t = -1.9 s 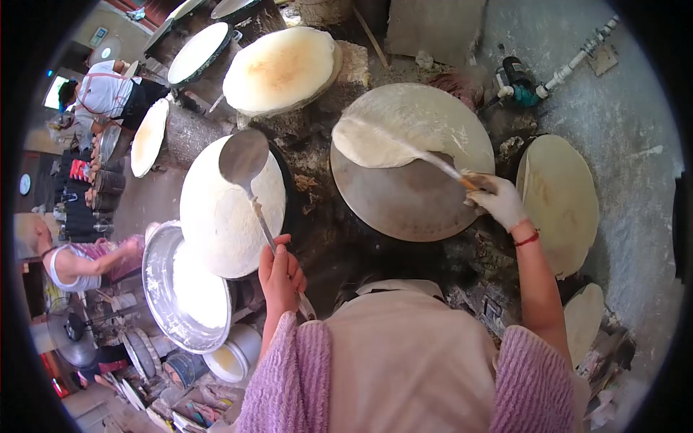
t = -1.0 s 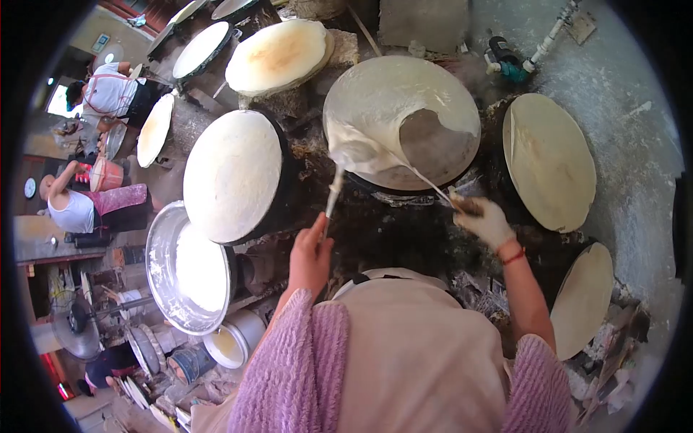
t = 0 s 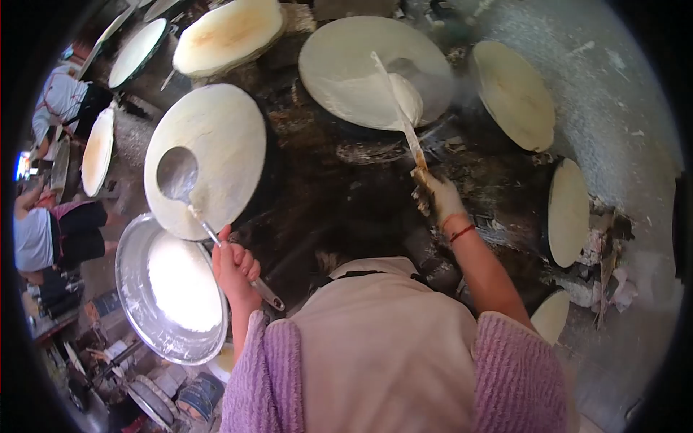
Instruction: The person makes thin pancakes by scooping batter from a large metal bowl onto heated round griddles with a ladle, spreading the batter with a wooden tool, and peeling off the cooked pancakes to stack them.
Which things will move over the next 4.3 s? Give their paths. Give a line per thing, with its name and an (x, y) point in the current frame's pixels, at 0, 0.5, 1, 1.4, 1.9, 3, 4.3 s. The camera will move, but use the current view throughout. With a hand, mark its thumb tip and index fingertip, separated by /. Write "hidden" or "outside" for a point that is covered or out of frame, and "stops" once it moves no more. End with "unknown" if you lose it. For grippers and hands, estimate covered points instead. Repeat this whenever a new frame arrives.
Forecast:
metal ladle: (197, 214) (277, 192) (346, 132) (365, 80) (393, 123) outside (415, 63)
long wooden spreader: (401, 117) (419, 113) (480, 91) (457, 105) (466, 120) (491, 156) (482, 37)
left hand: (223, 241)/(229, 227) (304, 220)/(305, 206) (378, 180)/(368, 167) (381, 121)/(378, 114) (402, 135)/(402, 135) outside (393, 73)/(415, 79)
right hand: (420, 169)/(416, 176) (460, 148)/(461, 152) (487, 124)/(478, 114) (459, 123)/(454, 114) (466, 157)/(460, 145) (477, 219)/(480, 203) (486, 80)/(494, 77)

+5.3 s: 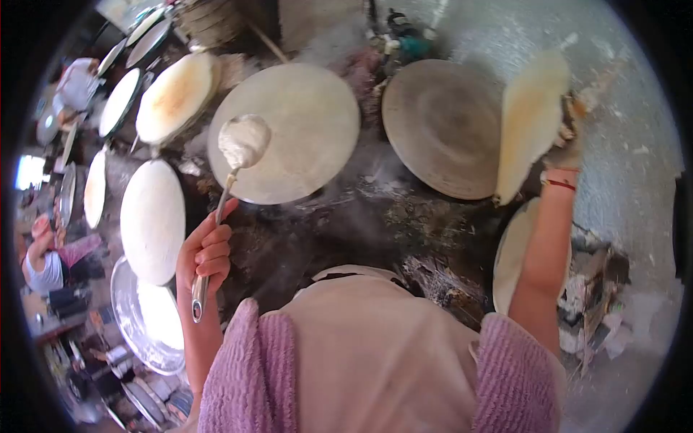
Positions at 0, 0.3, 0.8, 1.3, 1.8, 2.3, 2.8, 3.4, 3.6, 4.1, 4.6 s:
metal ladle: (228, 186) (176, 243) (114, 275) (108, 257) (120, 199) (463, 101) (478, 106) (313, 78) (268, 93) (250, 99) (264, 117)
long wooden spreader: (590, 95) outside (145, 4) (231, 66) (204, 96) (514, 186) (500, 180) (486, 141) (489, 118) (511, 140) (488, 124)
thin round pancake: (531, 121) (470, 110) (133, 83) (175, 99) stops
left hand: (206, 217)/(233, 200) (167, 275)/(182, 255) (118, 305)/(124, 288) (106, 287)/(115, 273) (116, 222)/(131, 206) (443, 105)/(465, 116) (481, 124)/(478, 120) (296, 115)/(307, 106) (269, 130)/(279, 121) (268, 146)/(272, 133) (283, 165)/(285, 151)
right hand: (571, 103)/(560, 93) (472, 15)/(476, 25) (134, 26)/(139, 33) (214, 92)/(215, 95) (235, 148)/(242, 117) (483, 252)/(496, 236) (470, 226)/(481, 221) (467, 172)/(478, 168) (477, 157)/(484, 152) (486, 167)/(488, 162) (489, 156)/(485, 151)

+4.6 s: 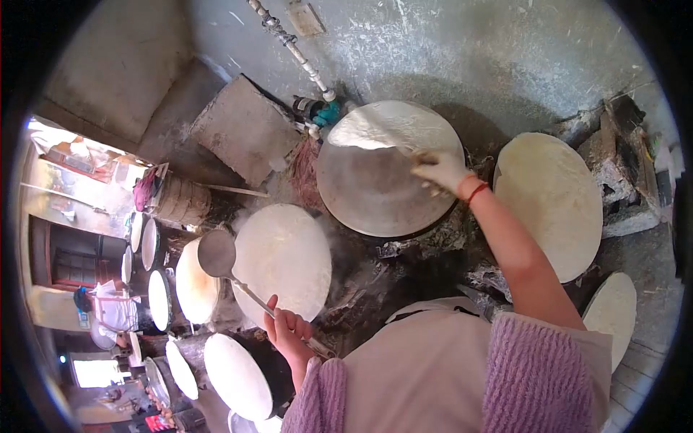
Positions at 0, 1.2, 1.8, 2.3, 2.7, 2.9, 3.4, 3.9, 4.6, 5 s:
metal ladle: (243, 288) (303, 204) (374, 248) (250, 294) (259, 299) (261, 298) (253, 305) (255, 308) (342, 246) (375, 251)
long wooden spreader: (398, 146) (382, 152) (460, 208) (375, 224) (446, 188) (433, 226) (475, 174) (422, 178) (453, 240) (389, 215)
left hand: (274, 309)/(272, 297) (312, 248)/(301, 227) (363, 287)/(360, 260) (267, 315)/(271, 305) (276, 322)/(281, 311) (284, 322)/(289, 310) (282, 333)/(282, 320) (276, 333)/(277, 322) (351, 266)/(359, 258) (375, 252)/(385, 253)
right hand: (420, 171)/(419, 166) (433, 176)/(426, 165) (441, 272)/(447, 265) (396, 275)/(393, 278) (462, 231)/(466, 237) (461, 264)/(468, 264) (470, 230)/(476, 212) (430, 231)/(435, 222) (472, 268)/(471, 247) (424, 262)/(417, 252)

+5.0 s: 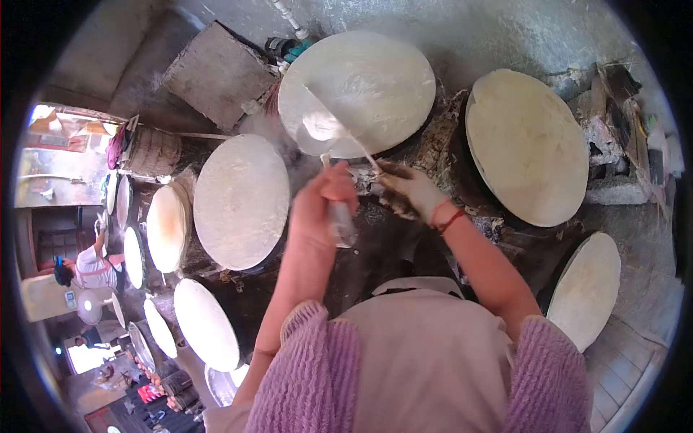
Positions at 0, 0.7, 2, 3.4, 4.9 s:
metal ladle: (326, 162) (231, 137) (432, 137) (488, 313) (357, 190)
long wooden spreader: (346, 132) (503, 229) hidden (612, 328) (549, 143)
thin round pancake: (526, 147) (526, 147) (627, 380) (538, 427) (538, 427)
thin round pancake: (584, 290) (584, 290) (584, 290) (577, 295) (584, 307)
left hand: (326, 164)/(336, 165) (201, 189)/(234, 167) (381, 176)/(416, 181) (456, 337)/(476, 334) (319, 218)/(348, 219)
right hand: (384, 182)/(379, 174) (478, 247)/(490, 236) unknown

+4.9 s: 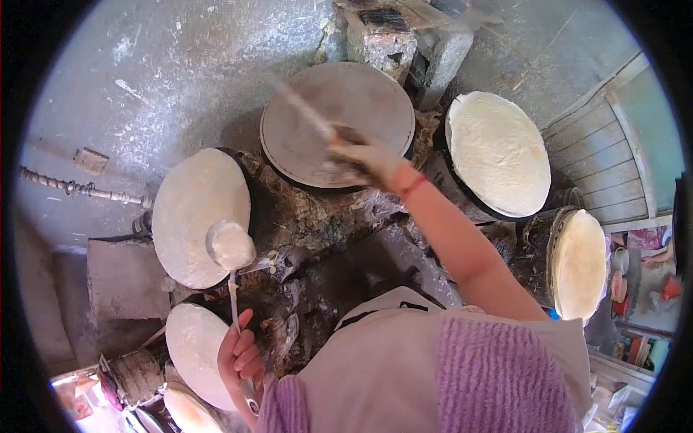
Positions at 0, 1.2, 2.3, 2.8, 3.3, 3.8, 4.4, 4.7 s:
metal ladle: (233, 290) (413, 278) (346, 340) (348, 353) (349, 367) outside outside outside
long wooden spreader: (312, 116) (533, 176) (461, 170) (447, 160) (508, 124) (342, 407) outside outside
left hand: (230, 328)/(247, 312) (404, 320)/(422, 300) (343, 375)/(359, 357) unknown
right hand: (337, 149)/(332, 137) (536, 225)/(542, 207) (469, 210)/(466, 194) (454, 173)/(455, 171) (515, 197)/(504, 178) (403, 384)/(377, 382) outside outside

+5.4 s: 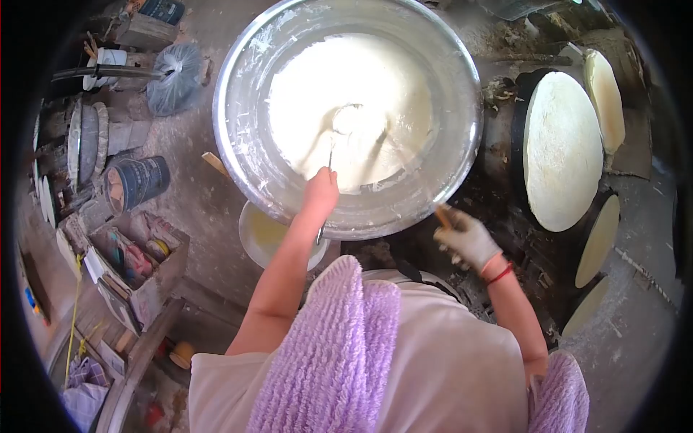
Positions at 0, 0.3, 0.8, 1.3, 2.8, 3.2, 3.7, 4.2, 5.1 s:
metal ladle: (332, 152) (366, 164) (480, 319) (403, 282) (545, 394) (524, 388) (562, 359) (586, 338) (581, 356)
long wooden spreader: (415, 179) (414, 198) (520, 299) (472, 242) (497, 403) (505, 393) (527, 386) (524, 386) (523, 392)
left hand: (333, 171)/(329, 175) (372, 180)/(376, 187) (455, 324)/(486, 317) (369, 293)/(412, 297) (548, 387)/(537, 393) (524, 388)/(519, 387) (558, 360)/(556, 359) (580, 340)/(577, 337) (569, 358)/(569, 355)
right hand: (446, 230)/(442, 208) (442, 249)/(441, 224) (510, 328)/(519, 305) (506, 290)/(485, 254) (488, 400)/(486, 398) (497, 388)/(495, 389) (519, 383)/(516, 383) (518, 385)/(514, 385) (517, 392)/(516, 388)

